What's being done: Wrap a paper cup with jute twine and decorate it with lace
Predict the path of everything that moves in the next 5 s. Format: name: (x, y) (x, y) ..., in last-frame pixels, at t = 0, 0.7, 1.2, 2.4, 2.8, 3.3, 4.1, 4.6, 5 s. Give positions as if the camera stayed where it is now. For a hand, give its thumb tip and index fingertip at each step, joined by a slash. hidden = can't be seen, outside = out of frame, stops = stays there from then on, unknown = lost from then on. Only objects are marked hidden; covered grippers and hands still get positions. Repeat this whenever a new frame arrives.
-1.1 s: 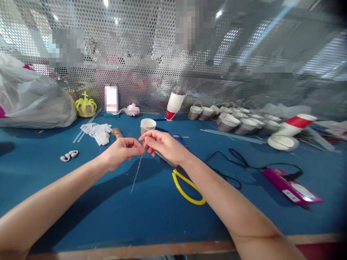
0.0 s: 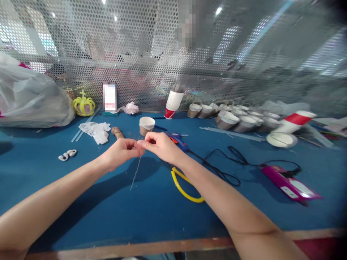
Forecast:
left hand: (146, 152)/(142, 152) (145, 151)/(139, 152) (144, 151)/(140, 152) (145, 149)/(140, 151) (141, 150)/(140, 152) (141, 147)/(138, 152) (145, 149)/(137, 151) stops
right hand: (137, 143)/(147, 147) (136, 142)/(144, 146) (137, 142)/(140, 144) (138, 141)/(140, 143) (138, 141)/(143, 145) (138, 140)/(143, 145) (140, 142)/(139, 142) (142, 137)/(142, 144) (140, 141)/(139, 143)

